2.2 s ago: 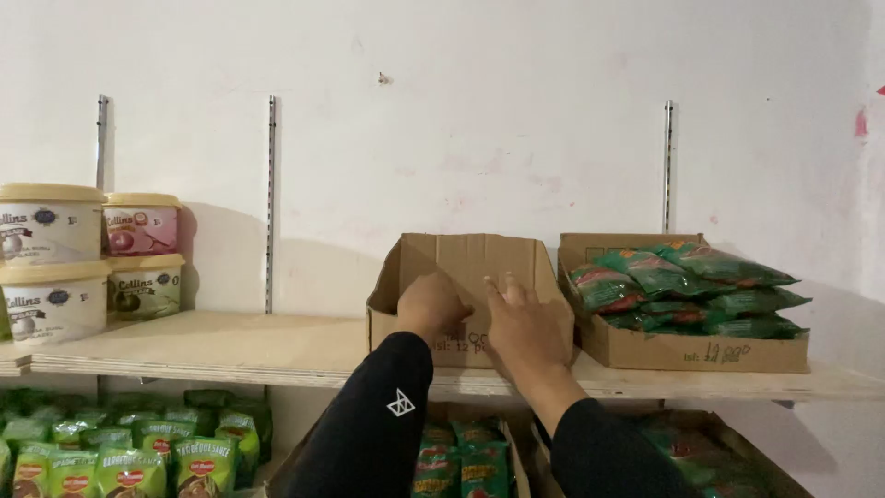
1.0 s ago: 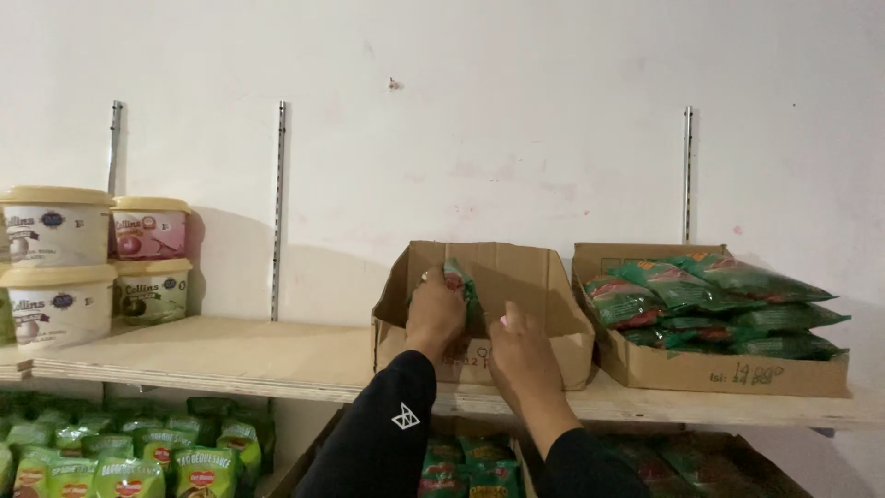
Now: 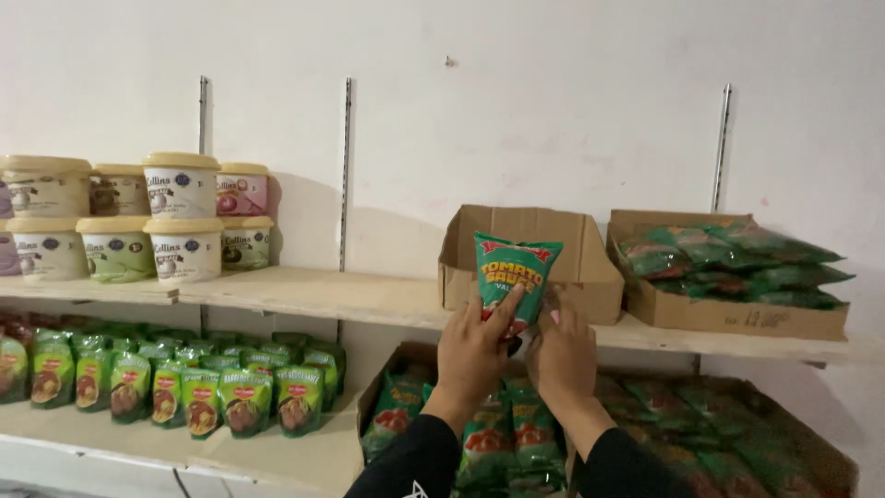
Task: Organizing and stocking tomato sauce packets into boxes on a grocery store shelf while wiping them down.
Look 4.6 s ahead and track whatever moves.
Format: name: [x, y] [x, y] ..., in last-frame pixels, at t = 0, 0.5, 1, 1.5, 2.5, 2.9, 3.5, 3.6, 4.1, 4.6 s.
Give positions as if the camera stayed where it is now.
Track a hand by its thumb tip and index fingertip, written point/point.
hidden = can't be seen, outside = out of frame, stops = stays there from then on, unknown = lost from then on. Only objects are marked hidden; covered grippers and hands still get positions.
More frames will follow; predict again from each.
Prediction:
green tomato sauce packet: [512, 284] [472, 437] outside outside outside outside outside outside hidden hidden
pink cloth: hidden hidden hidden hidden hidden outside outside outside [393, 387] [381, 298]
left hand: [512, 328]/[523, 285] [482, 488]/[486, 445] outside outside outside outside outside outside [392, 391]/[392, 368] [374, 298]/[384, 291]
right hand: [539, 331]/[539, 312] [510, 470]/[511, 438] outside outside outside outside outside outside [409, 404]/[399, 357] [393, 319]/[394, 280]

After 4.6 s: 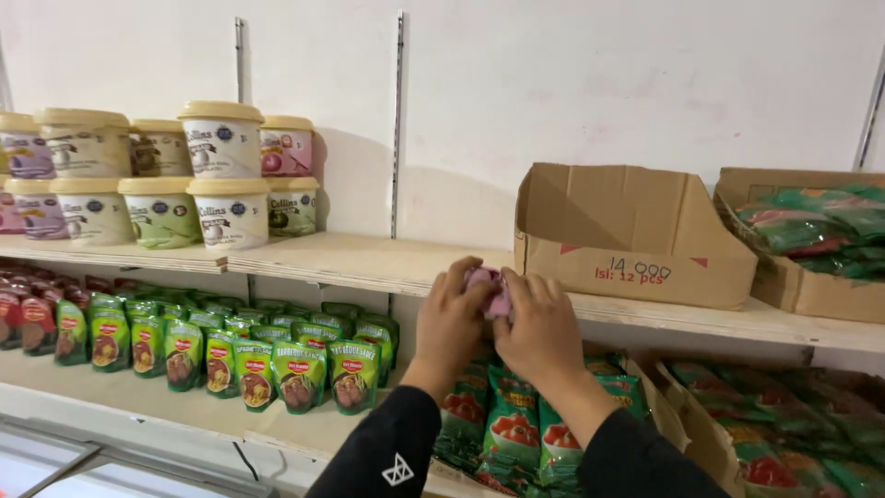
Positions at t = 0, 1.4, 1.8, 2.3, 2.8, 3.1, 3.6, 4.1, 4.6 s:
pink cloth: [491, 293] hidden [430, 254] [288, 255] [505, 255] [471, 251] [422, 245] hidden hidden
left hand: [487, 295]/[497, 287] [500, 284]/[495, 285] [425, 264]/[414, 259] [327, 236]/[330, 243] [500, 268]/[500, 270] [415, 241]/[413, 246] [425, 223]/[421, 227] [512, 257]/[510, 255] [407, 244]/[397, 247]
right hand: [504, 318]/[502, 272] [512, 247]/[510, 227] [494, 252]/[496, 251] [494, 257]/[485, 250] [513, 259]/[509, 230] [511, 259]/[502, 254] [513, 257]/[503, 246] [516, 263]/[517, 252] [522, 260]/[514, 245]

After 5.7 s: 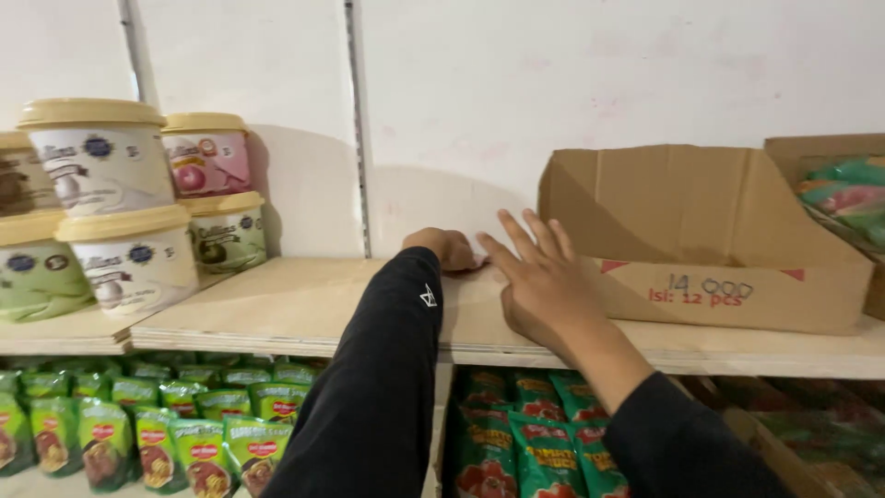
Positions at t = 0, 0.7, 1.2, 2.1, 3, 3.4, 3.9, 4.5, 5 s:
pink cloth: [470, 266] [303, 223] [268, 216] [496, 307] [512, 355] [512, 355] [512, 355] [512, 355] [587, 437]
open cardboard box with red print: [698, 241] [698, 241] [698, 241] [698, 241] [770, 267] [754, 256] [734, 255] stops
left hand: [476, 260]/[461, 257] [308, 236]/[300, 241] [294, 229]/[286, 232] [461, 280]/[463, 284] [678, 348]/[627, 272] [660, 311]/[632, 276] [651, 312]/[626, 277] [678, 333]/[646, 266] outside/[683, 456]
right hand: [517, 282]/[483, 240] [520, 285]/[491, 235] [521, 287]/[500, 241] [551, 296]/[528, 268] [757, 391]/[749, 333] [767, 414]/[768, 373] [776, 419]/[769, 370] [791, 465]/[791, 364] outside/[825, 440]

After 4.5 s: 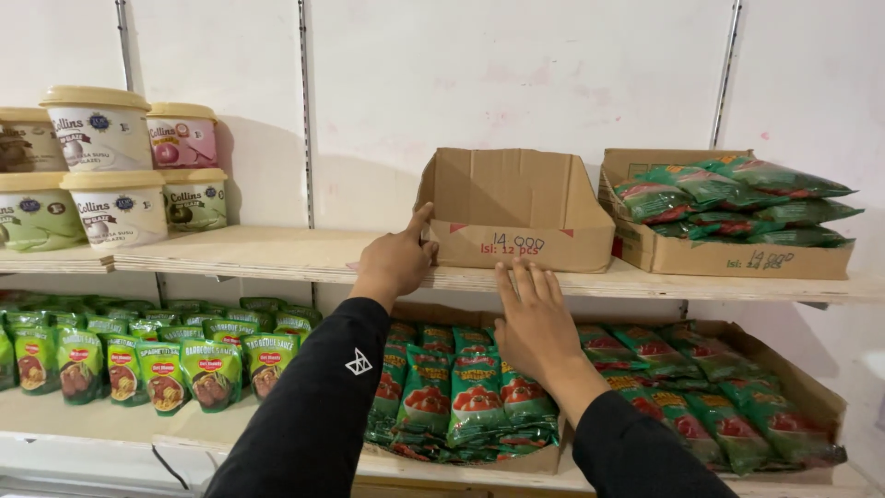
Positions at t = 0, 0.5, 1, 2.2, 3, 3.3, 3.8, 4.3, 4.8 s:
pink cloth: [354, 266] [390, 312] [439, 453] outside outside outside outside outside hidden
left hand: [432, 243]/[427, 208] [423, 332]/[415, 301] [468, 491]/[472, 471] outside outside outside outside outside outside
right hand: [500, 323]/[500, 264] [504, 366]/[509, 303] [489, 496]/[492, 430] outside outside outside outside outside outside

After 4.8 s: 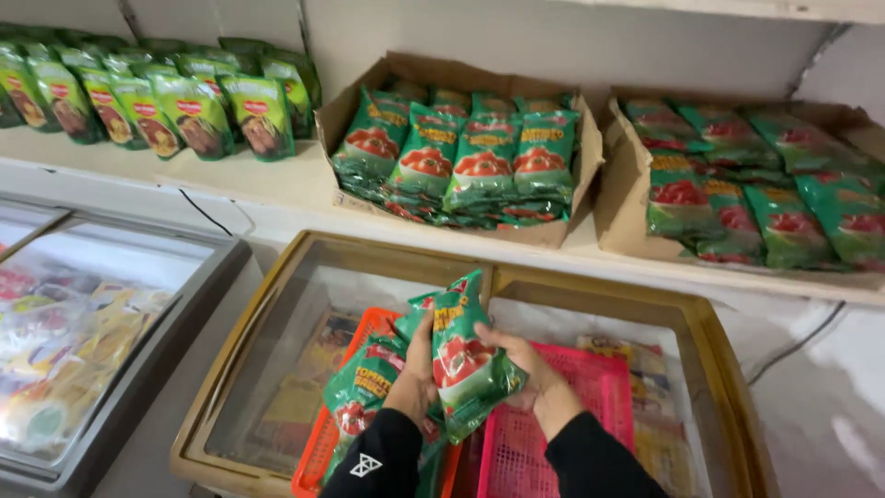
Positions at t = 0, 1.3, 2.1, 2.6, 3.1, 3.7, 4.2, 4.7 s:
green tomato sauce packet: [467, 360] [475, 374] [478, 383] [486, 387] [558, 254] outside outside outside
left hand: [432, 308]/[460, 314] [444, 311]/[451, 302] [430, 311]/[444, 333] [451, 309]/[460, 333] [529, 168]/[509, 188] outside outside outside
right hand: [478, 329]/[457, 339] [487, 334]/[460, 366] [492, 362]/[479, 368] [505, 362]/[492, 370] [581, 201]/[580, 233] outside outside outside

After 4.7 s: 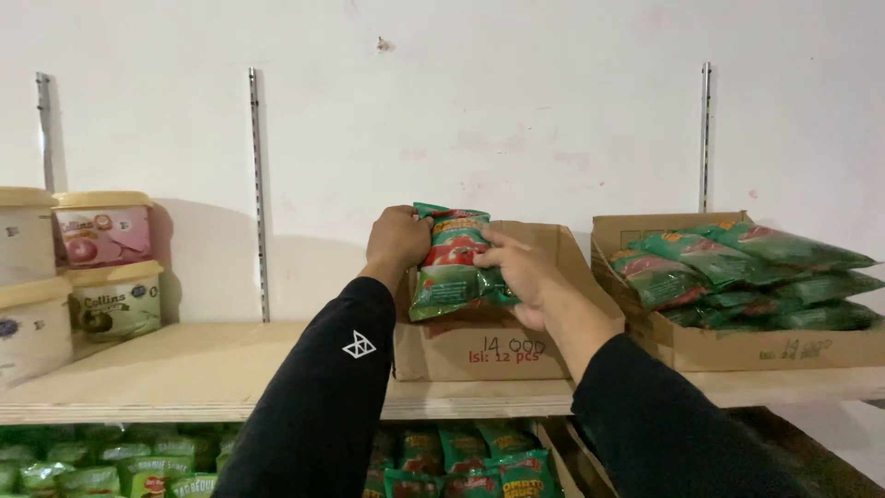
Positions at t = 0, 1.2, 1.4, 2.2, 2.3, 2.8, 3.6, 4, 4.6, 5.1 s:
green tomato sauce packet: [452, 263] [422, 313] [421, 314] [416, 310] hidden hidden hidden hidden hidden hidden
pink cloth: hidden [389, 258] [387, 260] [384, 229] [405, 246] [395, 250] outside outside outside outside
left hand: [430, 221]/[418, 219] [394, 274]/[388, 262] [388, 276]/[384, 270] [405, 251]/[404, 247] [414, 267]/[417, 264] [416, 283]/[414, 274] outside/[551, 487] outside outside outside
right hand: [478, 260]/[488, 228] [447, 322]/[458, 313] [439, 314]/[458, 306] [438, 296]/[459, 333] [435, 296]/[459, 338] [462, 356]/[481, 301] outside/[511, 494] outside outside outside

